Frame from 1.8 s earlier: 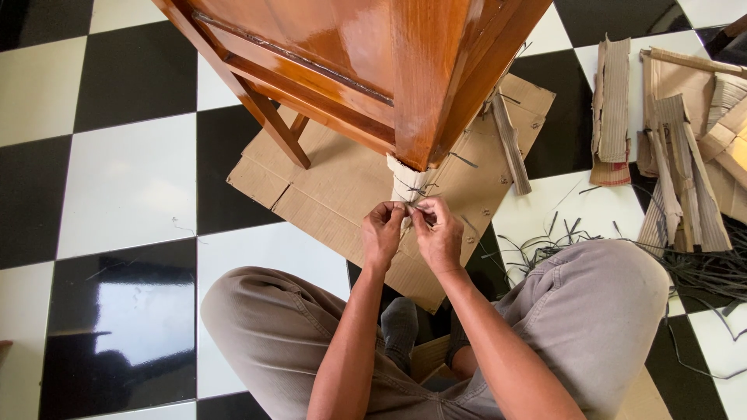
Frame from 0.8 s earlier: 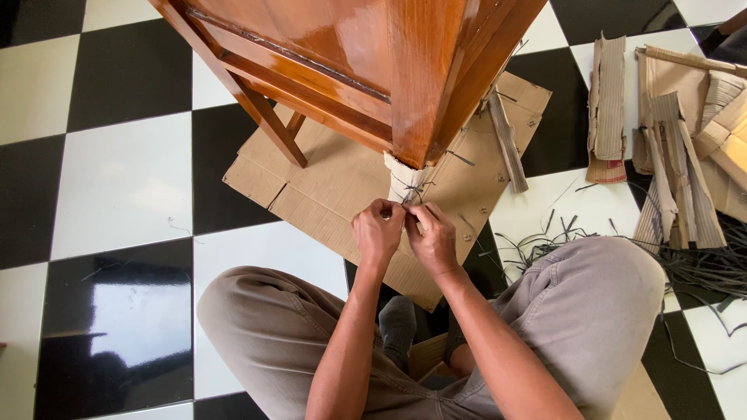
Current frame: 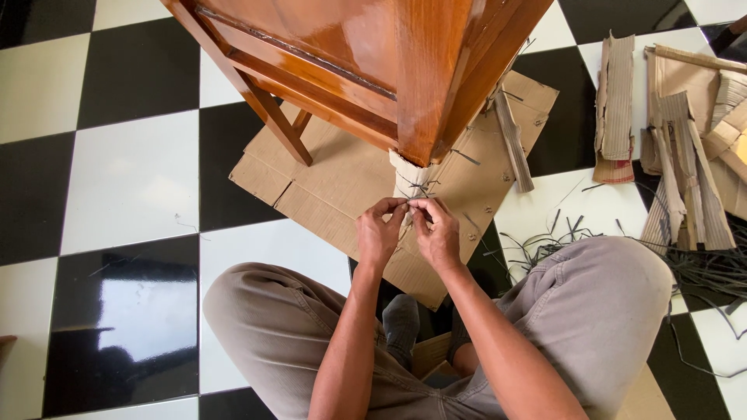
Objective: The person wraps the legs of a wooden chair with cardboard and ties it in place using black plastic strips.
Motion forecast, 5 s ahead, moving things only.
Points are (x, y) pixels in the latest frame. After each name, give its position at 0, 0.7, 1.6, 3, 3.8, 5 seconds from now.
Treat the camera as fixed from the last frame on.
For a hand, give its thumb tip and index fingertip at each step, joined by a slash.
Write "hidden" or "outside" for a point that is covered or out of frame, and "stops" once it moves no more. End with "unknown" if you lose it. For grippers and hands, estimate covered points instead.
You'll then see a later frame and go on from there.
left hand: (402, 210)/(405, 204) (402, 208)/(406, 202) (403, 207)/(406, 203) (398, 202)/(399, 198) (407, 203)/(407, 200) (467, 271)/(464, 268)
right hand: (414, 210)/(410, 204) (415, 209)/(411, 204) (415, 208)/(411, 203) (425, 214)/(427, 211) (418, 226)/(420, 226) (475, 268)/(474, 267)

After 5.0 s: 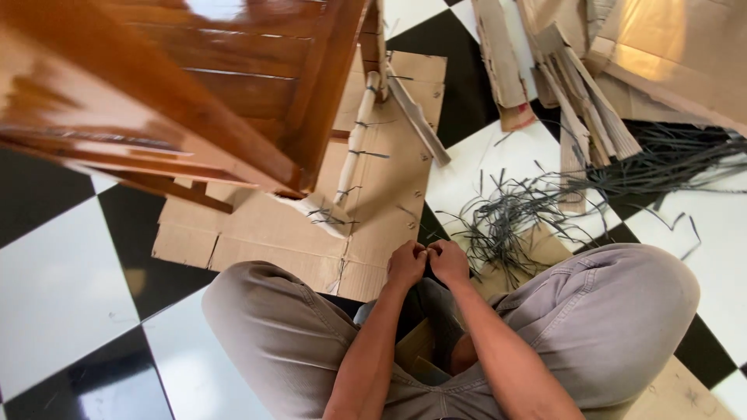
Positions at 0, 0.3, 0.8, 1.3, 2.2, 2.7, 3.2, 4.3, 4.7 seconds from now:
black plastic strip: hidden hidden hidden hidden (453, 235) (440, 226) (429, 244) (379, 216) (343, 184)
left hand: (424, 253)/(422, 251) (440, 259)/(439, 256) (452, 251)/(448, 238) (450, 250)/(447, 237) (449, 260)/(449, 260) (439, 219)/(441, 224) (429, 213)/(430, 214) (340, 224)/(342, 225) (319, 186)/(319, 167)
right hand: (432, 247)/(431, 246) (454, 247)/(457, 243) (462, 254)/(469, 252) (461, 255)/(467, 252) (469, 217)/(460, 214) (431, 236)/(428, 236) (432, 267)/(431, 271) (407, 193)/(412, 200) (358, 169)/(360, 171)

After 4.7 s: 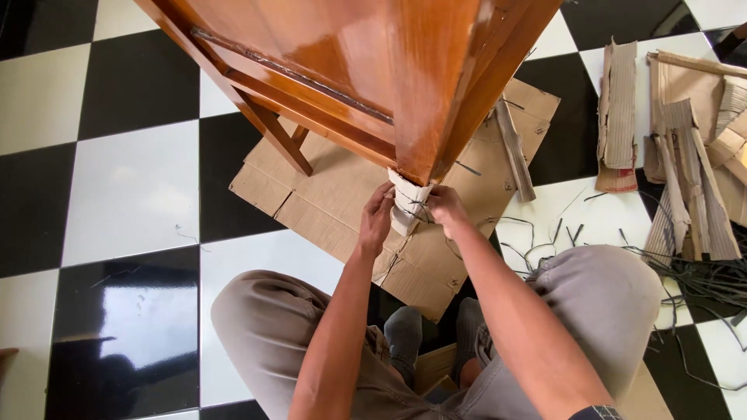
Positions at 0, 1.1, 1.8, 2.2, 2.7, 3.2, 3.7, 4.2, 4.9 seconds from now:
black plastic strip: (409, 201) (395, 213) (403, 233) (407, 239) stops
left hand: (389, 196)/(395, 178) (379, 210)/(378, 208) (395, 227)/(396, 227) (401, 230)/(402, 232) (407, 232)/(406, 234) (406, 236)/(404, 236) (410, 234)/(407, 239) (404, 231)/(403, 237) (404, 234)/(404, 238)
right hand: (426, 191)/(426, 194) (420, 198)/(420, 200) (414, 236)/(414, 243) (414, 242)/(411, 252) (421, 239)/(420, 238) (416, 249)/(408, 235) (426, 249)/(420, 235) (427, 244)/(422, 227) (419, 249)/(413, 236)

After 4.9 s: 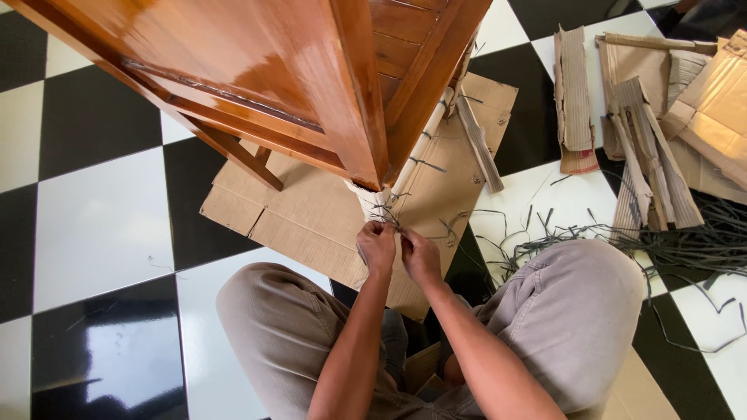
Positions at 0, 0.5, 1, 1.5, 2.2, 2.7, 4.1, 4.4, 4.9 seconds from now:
left hand: (388, 227)/(388, 231) (393, 227)/(391, 232) (394, 236)/(392, 237) (389, 234)/(392, 232) (390, 240)/(391, 240) (390, 237)/(392, 240) (389, 242)/(388, 239) (386, 233)/(387, 233) (376, 224)/(386, 225)
right hand: (404, 240)/(397, 228) (401, 243)/(396, 230) (396, 255)/(393, 246) (394, 226)/(398, 213) (383, 221)/(401, 209) (387, 226)/(390, 225) (393, 233)/(390, 230) stops

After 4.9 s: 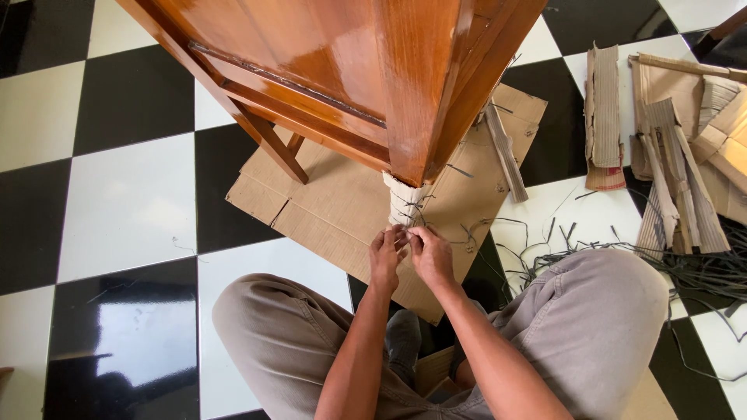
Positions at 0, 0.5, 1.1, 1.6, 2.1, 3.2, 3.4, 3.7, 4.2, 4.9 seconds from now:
left hand: (391, 225)/(401, 227) (374, 221)/(400, 226) (402, 242)/(403, 230) (394, 225)/(392, 224) (388, 211)/(387, 211) (386, 224)/(385, 226) (383, 224)/(383, 225) (384, 223)/(382, 224) (393, 225)/(392, 227) (410, 239)/(410, 241)
right hand: (409, 237)/(407, 236) (407, 236)/(408, 232) (408, 239)/(404, 233) (417, 227)/(416, 221) (417, 226)/(417, 224) (418, 219)/(418, 217) (420, 223)/(419, 221) (417, 230)/(415, 228) (413, 238)/(413, 235) (416, 230)/(415, 231)

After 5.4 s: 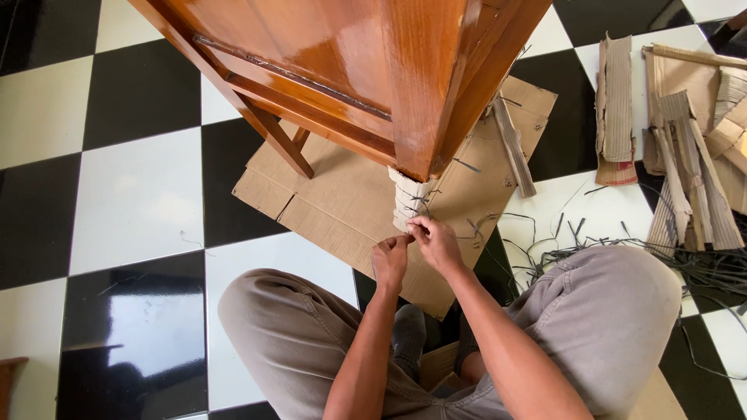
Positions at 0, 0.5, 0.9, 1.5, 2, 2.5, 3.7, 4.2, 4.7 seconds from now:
left hand: (404, 238)/(411, 241) (382, 218)/(395, 220) (404, 218)/(404, 228) (403, 220)/(405, 225) (404, 218)/(406, 227) (402, 219)/(402, 228) (401, 222)/(403, 220) (396, 218)/(399, 217) (396, 216)/(398, 215)
right hand: (409, 228)/(407, 224) (412, 226)/(409, 225) (413, 228)/(409, 224) (412, 229)/(410, 228) (415, 226)/(413, 223) (416, 230)/(410, 225) (422, 227)/(421, 221) (425, 237)/(427, 236) (422, 242)/(425, 244)

